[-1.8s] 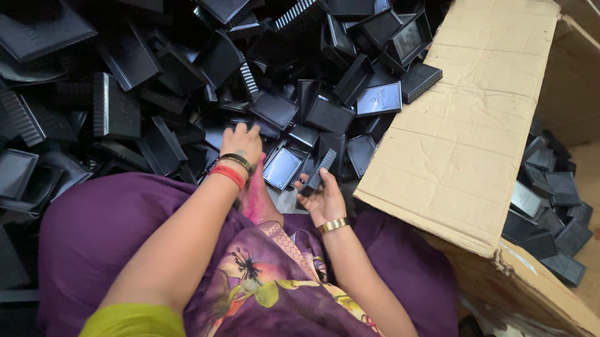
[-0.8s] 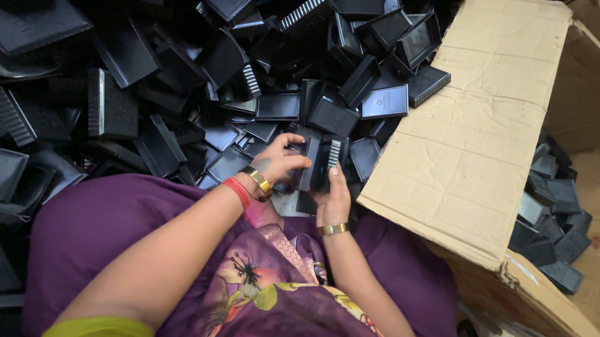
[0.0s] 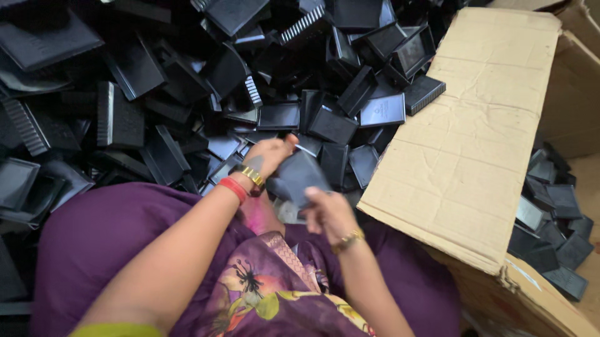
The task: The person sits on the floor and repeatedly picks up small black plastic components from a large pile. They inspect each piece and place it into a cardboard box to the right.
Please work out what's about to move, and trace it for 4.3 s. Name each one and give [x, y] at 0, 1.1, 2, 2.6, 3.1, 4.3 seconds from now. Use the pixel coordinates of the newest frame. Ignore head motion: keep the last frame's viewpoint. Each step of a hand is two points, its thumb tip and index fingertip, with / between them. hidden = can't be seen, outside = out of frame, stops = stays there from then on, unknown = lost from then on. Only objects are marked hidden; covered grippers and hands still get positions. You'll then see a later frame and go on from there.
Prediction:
black ribbed plastic case half: hidden [320, 191] [325, 180] [318, 176] [301, 184] hidden
black plastic case half: hidden hidden [309, 175] [309, 176] [297, 185] hidden
left hand: [296, 138]/[292, 154] [309, 178]/[298, 170] [314, 180]/[305, 145] [311, 175]/[302, 159] [305, 154]/[289, 157] [261, 145]/[235, 98]
right hand: [313, 191]/[306, 209] [334, 188]/[323, 172] [328, 186]/[323, 167] [311, 192]/[322, 165] [300, 197]/[298, 197] [292, 196]/[288, 192]

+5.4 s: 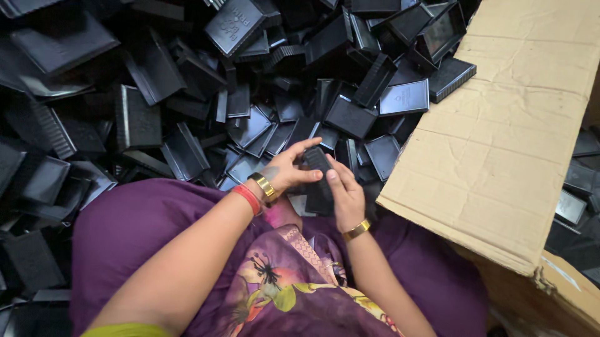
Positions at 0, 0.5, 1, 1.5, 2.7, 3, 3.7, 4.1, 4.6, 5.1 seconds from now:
black ribbed plastic case half: [316, 171] [472, 147] hidden hidden hidden hidden hidden hidden hidden hidden
black plastic case half: [323, 173] [475, 149] hidden hidden hidden hidden hidden hidden hidden hidden
black ribbed plastic case half: hidden hidden hidden hidden [302, 167] [313, 159] [387, 140] [471, 122] [399, 119] hidden
black plastic case half: hidden hidden hidden hidden [320, 164] [335, 164] [389, 142] [471, 119] [400, 118] hidden
black plastic case half: hidden hidden hidden hidden hidden hidden hidden hidden [339, 162] [570, 257]
left hand: [319, 175]/[321, 139] [288, 133]/[278, 129] [296, 172]/[313, 144] [298, 172]/[306, 164] [315, 189]/[300, 152] [321, 174]/[307, 136] [294, 129]/[277, 120] [237, 109]/[236, 86] [323, 181]/[332, 166] [355, 161]/[367, 130]
right hand: [332, 173]/[329, 158] [470, 185]/[462, 171] [312, 181]/[320, 165] [322, 170]/[330, 160] [323, 172]/[310, 161] [337, 173]/[335, 156] [398, 169]/[384, 160] [399, 189]/[421, 165] [335, 170]/[342, 160] outside/[594, 232]

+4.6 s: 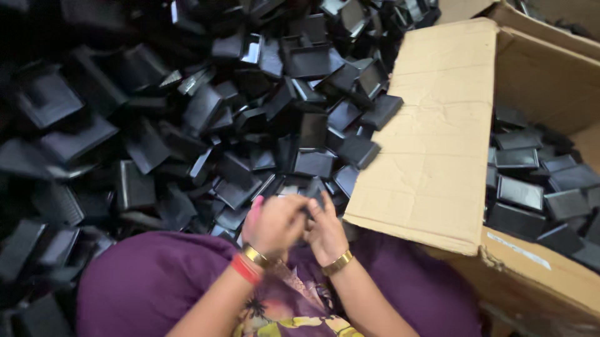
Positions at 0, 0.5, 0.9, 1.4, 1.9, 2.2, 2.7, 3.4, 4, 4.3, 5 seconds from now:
black plastic case half: [316, 197] [506, 233] [507, 223] [509, 225] [467, 208] [327, 190] [297, 209] [288, 220] hidden hidden hidden
black plastic case half: hidden hidden hidden hidden [305, 133] [290, 162] [286, 204] [286, 223] hidden hidden hidden
left hand: [301, 215]/[306, 200] [335, 195]/[339, 166] [326, 176]/[311, 149] [344, 138]/[315, 121] [303, 128]/[287, 119] [299, 185]/[291, 167] [288, 215]/[274, 186] [271, 184]/[273, 195] [314, 215]/[315, 192] [295, 203]/[291, 195] [308, 194]/[307, 159]
right hand: [312, 204]/[320, 195] [538, 257]/[520, 209] [508, 227]/[515, 210] [538, 239]/[529, 216] [511, 227]/[475, 185] [325, 200]/[334, 176] [305, 217]/[301, 196] [294, 231]/[297, 233] [392, 191]/[383, 186] [292, 220]/[319, 196] [312, 208]/[316, 206]

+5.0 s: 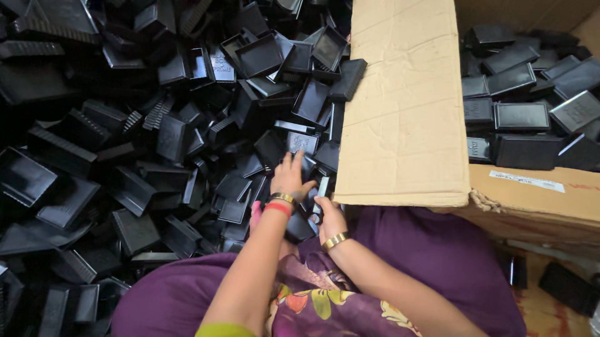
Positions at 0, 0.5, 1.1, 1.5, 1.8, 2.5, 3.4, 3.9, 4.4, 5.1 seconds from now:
black plastic case half: [322, 195] [284, 200] [290, 204] hidden hidden hidden hidden hidden hidden hidden
black ribbed plastic case half: hidden [258, 215] [288, 207] hidden hidden hidden hidden hidden hidden hidden
black plastic case half: hidden hidden hidden hidden [309, 204] [304, 200] [300, 204] [293, 213] hidden hidden
black plastic case half: hidden hidden hidden hidden hidden [257, 183] [292, 207] [289, 216] hidden hidden
black plastic case half: hidden hidden hidden hidden hidden hidden hidden hidden [243, 190] [256, 172]
left hand: [309, 181]/[297, 148] [261, 221]/[238, 191] [261, 197]/[269, 201] [312, 226]/[302, 197] [303, 208]/[304, 204] [265, 197]/[249, 167] [285, 196]/[277, 187] [284, 183]/[279, 197] [258, 202]/[235, 188] [265, 173]/[240, 168]
right hand: [316, 194]/[320, 191] [294, 208]/[285, 196] [290, 217]/[296, 211] [382, 164]/[361, 152] [316, 199]/[315, 189] [315, 197]/[305, 183] [300, 223]/[297, 193] [296, 218]/[300, 222] [304, 216]/[302, 210] [308, 207]/[306, 203]

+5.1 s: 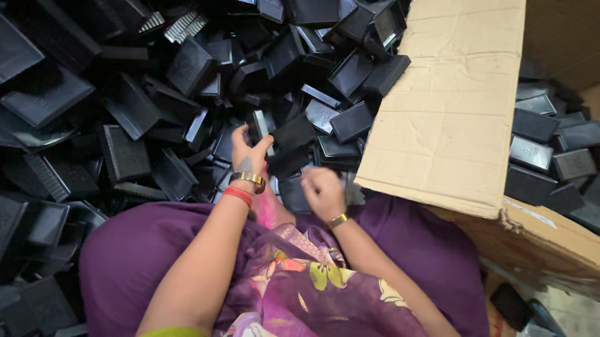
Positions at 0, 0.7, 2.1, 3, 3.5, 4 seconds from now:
black plastic case half: [262, 131] [243, 122] [335, 160] [379, 139] hidden hidden
black ribbed plastic case half: hidden hidden [350, 163] [384, 140] hidden hidden
black ribbed plastic case half: hidden hidden [286, 109] [286, 109] [286, 109] [282, 144]
left hand: [272, 135]/[245, 122] [249, 126]/[227, 114] [334, 174]/[322, 138] [293, 135]/[297, 136] [237, 123]/[240, 122] [275, 119]/[265, 110]
right hand: [307, 182]/[306, 177] [313, 181]/[312, 174] [349, 173]/[355, 149] [401, 157]/[392, 162] [298, 110]/[310, 106] [295, 144]/[295, 138]

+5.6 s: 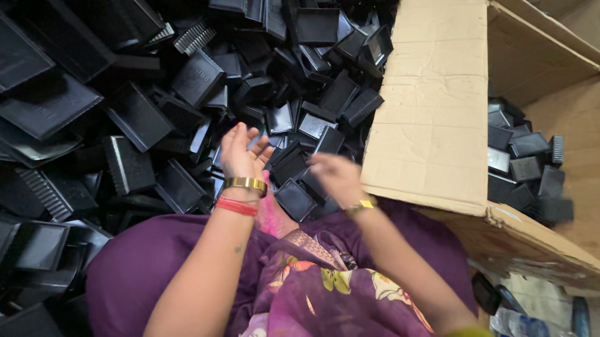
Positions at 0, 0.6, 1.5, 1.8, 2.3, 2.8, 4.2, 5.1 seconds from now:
black ribbed plastic case: [362, 107] [362, 107] [351, 106] [362, 135] hidden hidden hidden hidden
black plastic case half: hidden [285, 145] [281, 155] [304, 162] [263, 150] [271, 148] hidden hidden
left hand: [239, 126]/[241, 125] [299, 151]/[273, 127] [269, 134]/[270, 133] [291, 144]/[301, 143] [258, 141]/[242, 138] [267, 139]/[245, 131] [298, 139]/[283, 123] [270, 125]/[250, 107]
right hand: [317, 170]/[316, 160] [296, 148]/[299, 138] [348, 112]/[362, 93] [407, 144]/[370, 135] [339, 161]/[331, 156] [317, 125]/[321, 102] [486, 150]/[481, 135] [288, 108]/[286, 101]

